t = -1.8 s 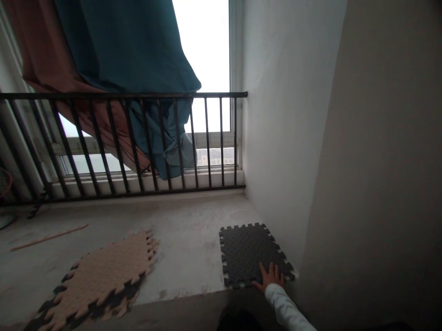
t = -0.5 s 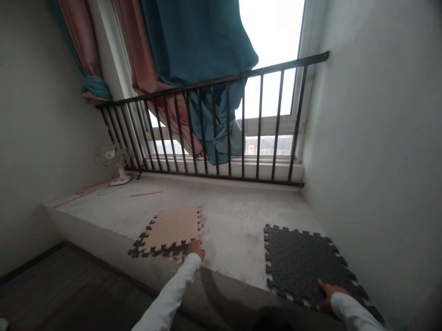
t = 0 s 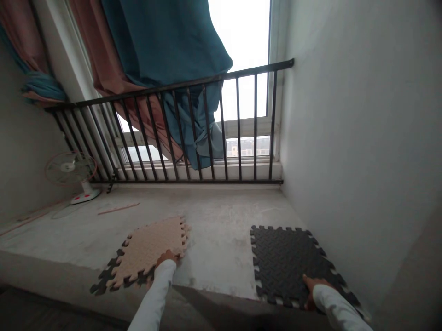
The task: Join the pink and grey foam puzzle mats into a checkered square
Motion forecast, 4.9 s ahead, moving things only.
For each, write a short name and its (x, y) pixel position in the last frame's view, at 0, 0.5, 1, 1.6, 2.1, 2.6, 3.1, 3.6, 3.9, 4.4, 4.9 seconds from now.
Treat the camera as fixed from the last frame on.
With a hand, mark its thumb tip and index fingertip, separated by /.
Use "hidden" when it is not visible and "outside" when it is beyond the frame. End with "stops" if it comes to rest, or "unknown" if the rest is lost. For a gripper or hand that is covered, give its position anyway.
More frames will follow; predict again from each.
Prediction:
pink foam puzzle mat: (152, 247) (210, 248) (221, 256) stops
left hand: (175, 256)/(171, 256) (230, 273)/(229, 266) (242, 286)/(243, 279) (242, 292)/(244, 283) (242, 296)/(245, 286) (243, 297)/(246, 286) (242, 296)/(243, 279) (243, 298)/(243, 279) (245, 300)/(244, 281) (246, 300)/(245, 283) (249, 298)/(255, 280)

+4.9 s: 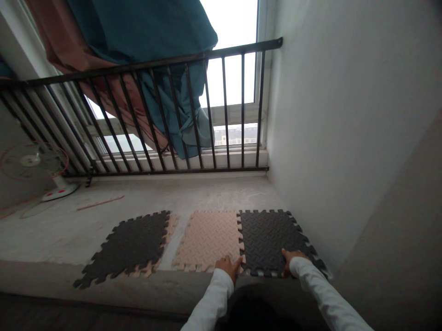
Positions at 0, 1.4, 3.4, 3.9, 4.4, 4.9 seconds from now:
grey foam puzzle mat: (131, 246) (131, 246) (130, 245) (190, 228) (242, 213) (247, 215)
left hand: (235, 273)/(241, 258) (243, 246)/(240, 237) (148, 264)/(145, 266) unknown

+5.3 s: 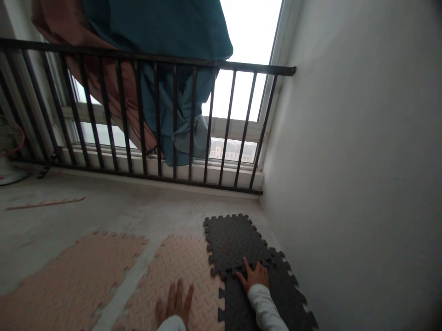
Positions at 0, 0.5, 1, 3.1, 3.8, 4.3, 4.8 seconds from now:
grey foam puzzle mat: (235, 242) (246, 227) (249, 225) stops
pink foam puzzle mat: (73, 280) (73, 280) (73, 280) (72, 285) (68, 287) (79, 270) (182, 216)
left hand: outside/(192, 288) outside/(192, 287) outside/(191, 288) (193, 313)/(191, 283) (191, 317)/(188, 298) (192, 317)/(190, 292) (189, 309)/(186, 292)
right hand: (239, 273)/(246, 258) (241, 249)/(253, 243) (241, 245)/(253, 241) outside/(93, 326) outside/(78, 330) (104, 283)/(106, 279) (204, 217)/(201, 215)

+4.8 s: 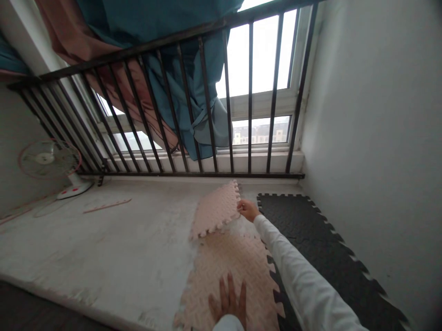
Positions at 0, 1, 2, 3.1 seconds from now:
pink foam puzzle mat: (217, 211) (238, 213) stops
left hand: (241, 306)/(235, 288) (238, 305)/(242, 283) stops
right hand: (241, 211)/(237, 210) (268, 233)/(262, 228) (268, 232)/(261, 232) (233, 246)/(240, 232)

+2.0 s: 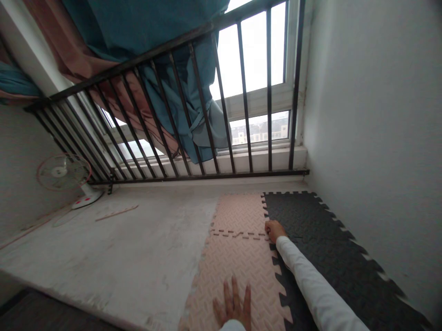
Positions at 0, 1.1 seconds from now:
right hand: (272, 231)/(265, 231) (237, 247)/(244, 232)

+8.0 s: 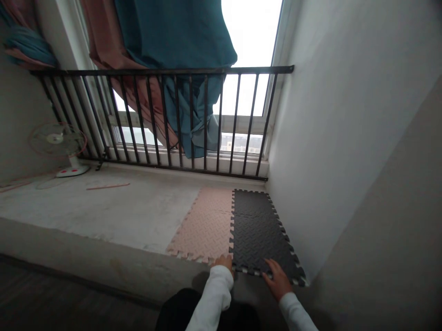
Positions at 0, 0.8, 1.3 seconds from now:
grey foam puzzle mat: (262, 244) (262, 243) (265, 258)
pink foam puzzle mat: (204, 234) (203, 237) (200, 250)
left hand: (230, 276)/(231, 261) (227, 268)/(228, 261) (227, 290)/(227, 275)
right hand: (266, 272)/(264, 260) (270, 267)/(267, 255) (261, 249)/(267, 241)

